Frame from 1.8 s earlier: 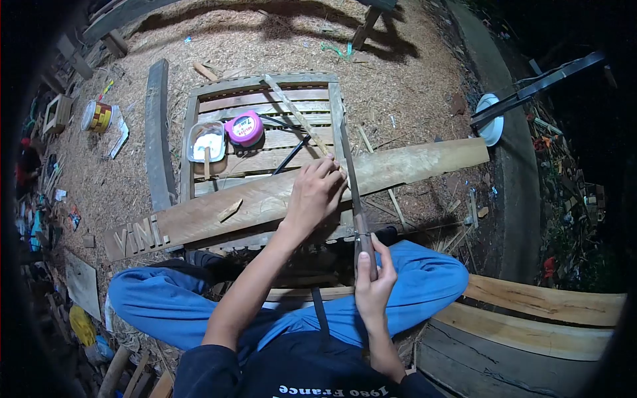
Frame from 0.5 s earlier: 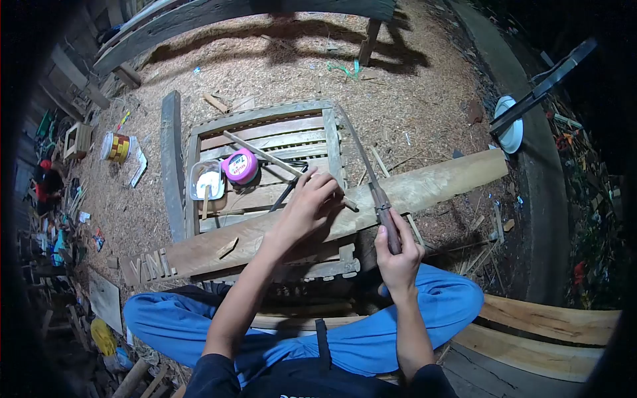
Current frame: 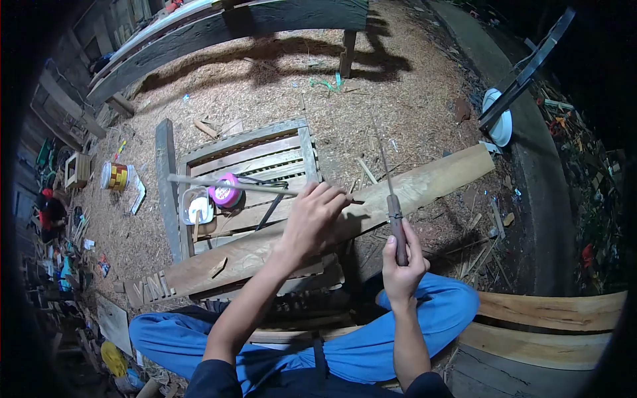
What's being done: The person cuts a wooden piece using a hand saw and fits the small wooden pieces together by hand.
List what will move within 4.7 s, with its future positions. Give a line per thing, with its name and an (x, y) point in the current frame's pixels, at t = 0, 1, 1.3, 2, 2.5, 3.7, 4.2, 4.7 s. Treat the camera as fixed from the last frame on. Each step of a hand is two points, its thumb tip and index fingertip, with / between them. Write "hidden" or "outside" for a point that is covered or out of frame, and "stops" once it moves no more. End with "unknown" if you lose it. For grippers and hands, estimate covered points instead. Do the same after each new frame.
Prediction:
hand saw with wooden handle: (391, 191) (355, 202) (356, 203) (359, 204) (362, 205) (334, 225) (325, 222) (327, 221)
long thin wooden strip: (264, 189) (273, 252) (273, 254) (273, 260) (264, 277) (303, 299) (294, 304) (296, 303)
left hand: (339, 212)/(346, 200) (326, 233)/(333, 216) (325, 231)/(332, 215) (329, 220)/(332, 210) (325, 230)/(333, 213) (323, 241)/(319, 213) (321, 236)/(321, 213) (321, 234)/(320, 210)
right hand: (393, 237)/(406, 219) (361, 250)/(373, 229) (363, 249)/(374, 230) (363, 249)/(375, 230) (365, 249)/(377, 231) (348, 273)/(357, 254) (335, 270)/(345, 252) (337, 269)/(343, 255)

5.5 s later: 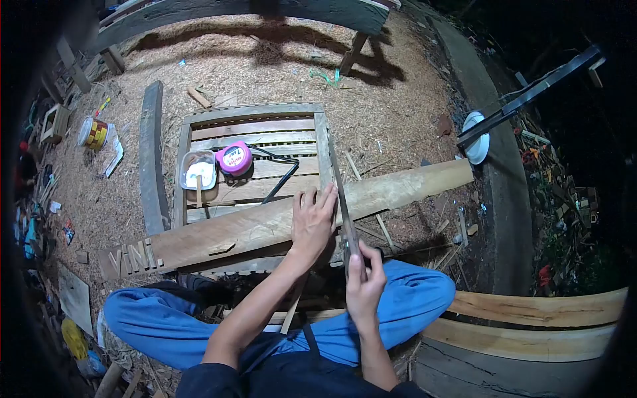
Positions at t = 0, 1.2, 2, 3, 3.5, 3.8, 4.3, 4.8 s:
hand saw with wooden handle: (345, 212) (346, 195) (357, 186) (349, 208) (347, 204) (345, 200) (343, 185) (342, 197)
right hand: (355, 255)/(357, 245) (355, 238)/(357, 229) (365, 235)/(368, 224) (359, 250)/(364, 238) (356, 244)/(361, 232) (355, 241)/(362, 228) (354, 221)/(356, 215) (352, 236)/(357, 226)

